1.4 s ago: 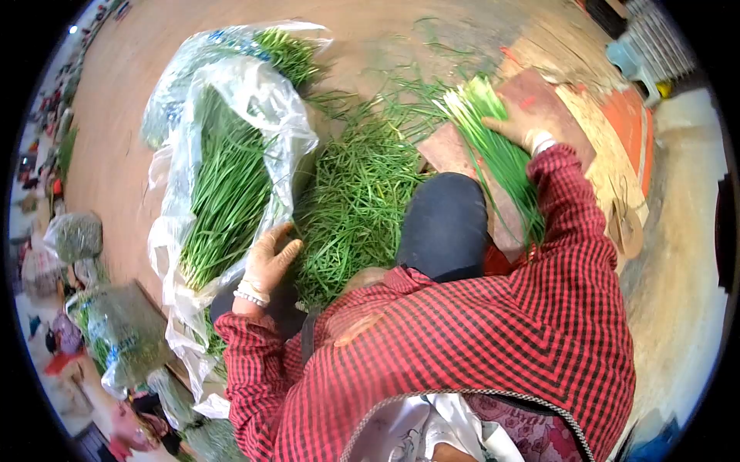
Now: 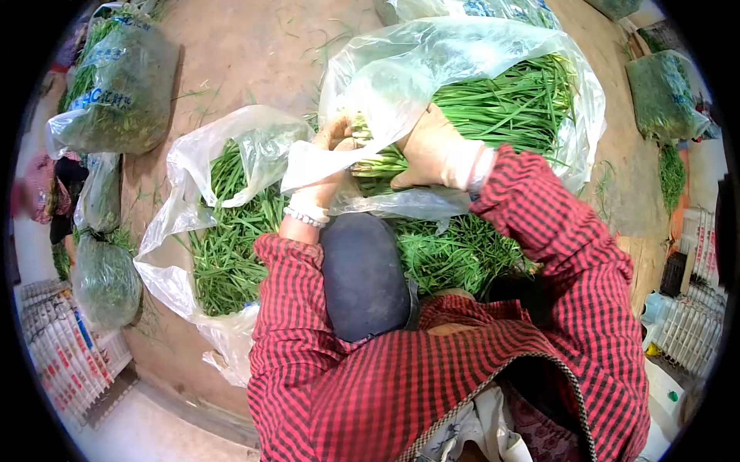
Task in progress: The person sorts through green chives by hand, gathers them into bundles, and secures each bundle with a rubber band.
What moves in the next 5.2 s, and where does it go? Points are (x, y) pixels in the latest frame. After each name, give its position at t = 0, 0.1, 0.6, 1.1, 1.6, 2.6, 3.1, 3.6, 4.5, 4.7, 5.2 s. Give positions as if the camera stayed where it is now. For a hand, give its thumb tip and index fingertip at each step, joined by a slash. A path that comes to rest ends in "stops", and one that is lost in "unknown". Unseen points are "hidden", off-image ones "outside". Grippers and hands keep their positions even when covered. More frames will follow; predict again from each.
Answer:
bunch of green chives: (445, 129) (446, 124) (455, 104) (461, 108) (584, 116) (568, 330) (541, 252) (543, 288) (498, 310) (517, 317) (486, 305)
large clear plastic bag of chives: (474, 110) (475, 109) (457, 119) (575, 280) stops
left hand: (361, 141)/(353, 113) (364, 134)/(356, 108) (298, 94)/(325, 79) (411, 44)/(446, 48) (496, 94)/(495, 69) (567, 276)/(578, 288) (517, 217)/(545, 234) (528, 327)/(531, 319) (448, 393)/(453, 353) (459, 404)/(470, 358) (436, 390)/(445, 359)
right hand: (400, 179)/(385, 119) (396, 164)/(389, 120) (456, 144)/(458, 81) (455, 157)/(471, 65) (600, 108)/(604, 92) (567, 348)/(573, 307) (526, 241)/(543, 243) (553, 303)/(533, 295) (593, 289)/(582, 263) (586, 268)/(578, 253) (603, 248)/(597, 230)

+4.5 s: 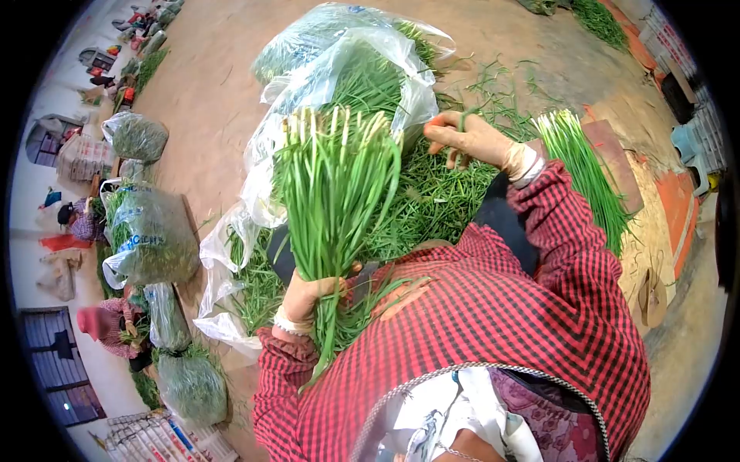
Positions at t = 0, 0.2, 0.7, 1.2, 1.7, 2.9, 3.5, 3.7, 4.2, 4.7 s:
bunch of green chives: (331, 202) (340, 197) (335, 208) (350, 216) (354, 215) (342, 221) (360, 248) (368, 229) (359, 223) (350, 229)
left hand: (340, 279)/(343, 253) (351, 285)/(351, 249) (347, 288)/(349, 264) (351, 297)/(349, 267) (352, 291)/(353, 266) (294, 278)/(302, 233) (325, 285)/(331, 242) (320, 281)/(327, 237) (300, 265)/(309, 237) (295, 286)/(295, 246)
right hand: (428, 136)/(431, 133) (405, 132)/(405, 131) (436, 108)/(439, 103) (408, 138)/(407, 129) (387, 169)/(380, 145) (436, 151)/(436, 135) (348, 218)/(346, 213) (402, 126)/(397, 140) (431, 151)/(429, 125) (439, 136)/(436, 133)

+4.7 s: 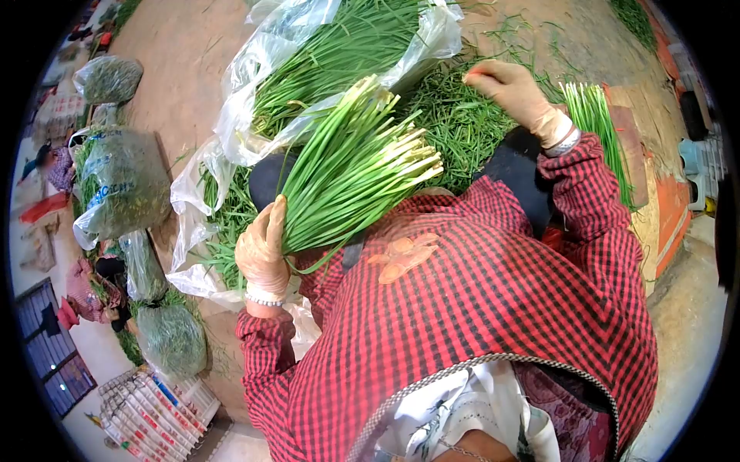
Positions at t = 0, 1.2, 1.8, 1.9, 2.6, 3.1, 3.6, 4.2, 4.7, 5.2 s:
bunch of green chives: (347, 173) (360, 187) (352, 183) (360, 183) (371, 184) (376, 184) (383, 186) (386, 191) (383, 182) (385, 179)
left hand: (278, 240)/(279, 196) (288, 241)/(287, 201) (285, 236)/(281, 199) (288, 233)/(288, 196) (300, 232)/(302, 193) (299, 226)/(309, 192) (309, 225)/(322, 195) (311, 232)/(319, 193) (308, 233)/(315, 189) (309, 222)/(319, 181)
right hand: (470, 77)/(464, 73) (516, 111)/(519, 88) (485, 109)/(487, 98) (445, 150)/(438, 123) (402, 152)/(417, 140) (424, 133)/(418, 108) (396, 126)/(406, 108) (420, 118)/(416, 126) (431, 132)/(442, 115) (471, 165)/(468, 158)

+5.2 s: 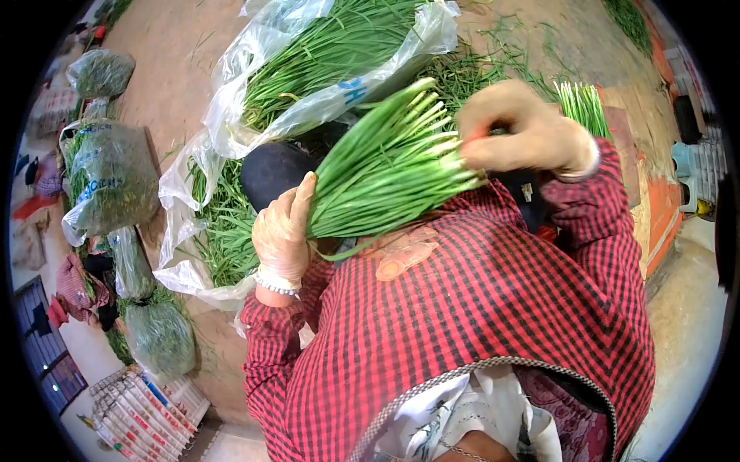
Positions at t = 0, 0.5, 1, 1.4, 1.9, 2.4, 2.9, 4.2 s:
bunch of green chives: (379, 173) (420, 86) (499, 40) (475, 56) (419, 111) (406, 131) (402, 153) (406, 157)
left hand: (301, 217)/(312, 175) (350, 156)/(334, 79) (372, 46)/(349, 23) (282, 46)/(284, 41) (331, 68)/(347, 45) (322, 70)/(348, 33) (330, 88)/(363, 39) (361, 113)/(373, 50)
right hand: (471, 159)/(467, 152) (416, 130)/(392, 117) (501, 93)/(476, 75) (493, 135)/(470, 98) (452, 147)/(424, 98) (446, 105)/(399, 106) (434, 111)/(423, 88) outside

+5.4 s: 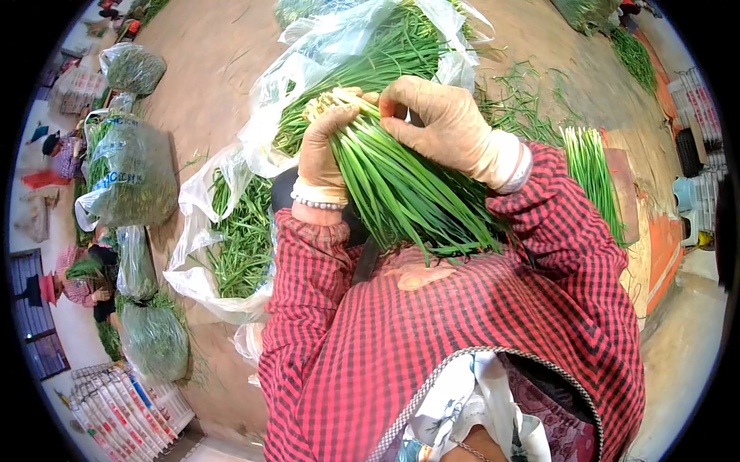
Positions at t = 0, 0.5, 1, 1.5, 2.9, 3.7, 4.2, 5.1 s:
bunch of green chives: (399, 179) (405, 180) (388, 164) (398, 171) (536, 151) (636, 222) (623, 212) (620, 211)
left hand: (351, 111)/(358, 88) (361, 123)/(369, 93) (396, 129)/(392, 100) (412, 134)/(410, 110) (559, 79)/(540, 40) (611, 210)/(614, 193) (600, 201)/(599, 193) (510, 26)/(528, 31)
right hand: (386, 129)/(390, 112) (393, 131)/(393, 113) (406, 126)/(413, 129) (418, 138)/(424, 143) (565, 99)/(549, 64) (686, 223)/(685, 184) (665, 199)/(662, 164) (649, 203)/(628, 145)

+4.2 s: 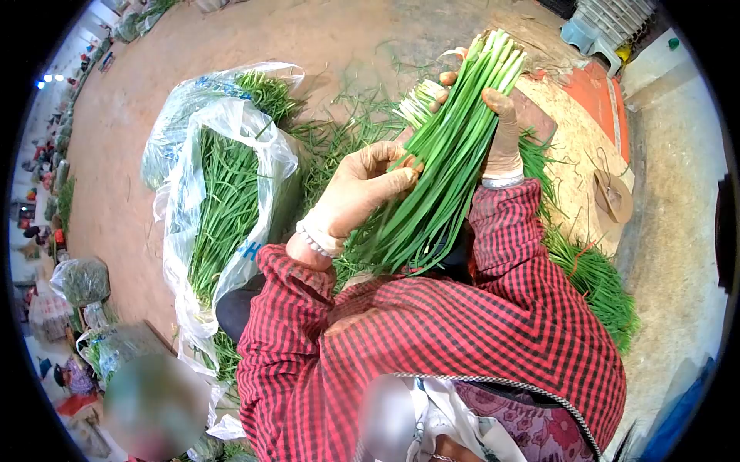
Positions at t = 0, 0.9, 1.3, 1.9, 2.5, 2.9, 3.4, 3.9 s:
bunch of green chives: (451, 156) (435, 166) (408, 173) (356, 197) (588, 112) (459, 136) (453, 127) (455, 124)
red rubber band: hidden hidden (456, 106) (456, 106) (456, 106) (440, 94) (424, 83) (433, 100)
left hand: (414, 172)/(415, 162) (218, 133)/(234, 116) (262, 167)/(274, 154) (202, 165)/(231, 152) (290, 202)/(275, 195) (402, 159)/(392, 156) (432, 155)/(424, 154) (426, 147)/(433, 145)
right hand: (491, 90)/(469, 55) (461, 124)/(408, 86) (425, 129)/(378, 96) (362, 172)/(313, 134) (602, 33)/(578, 15) (433, 112)/(446, 79) (431, 109)/(455, 87) (470, 99)/(479, 106)

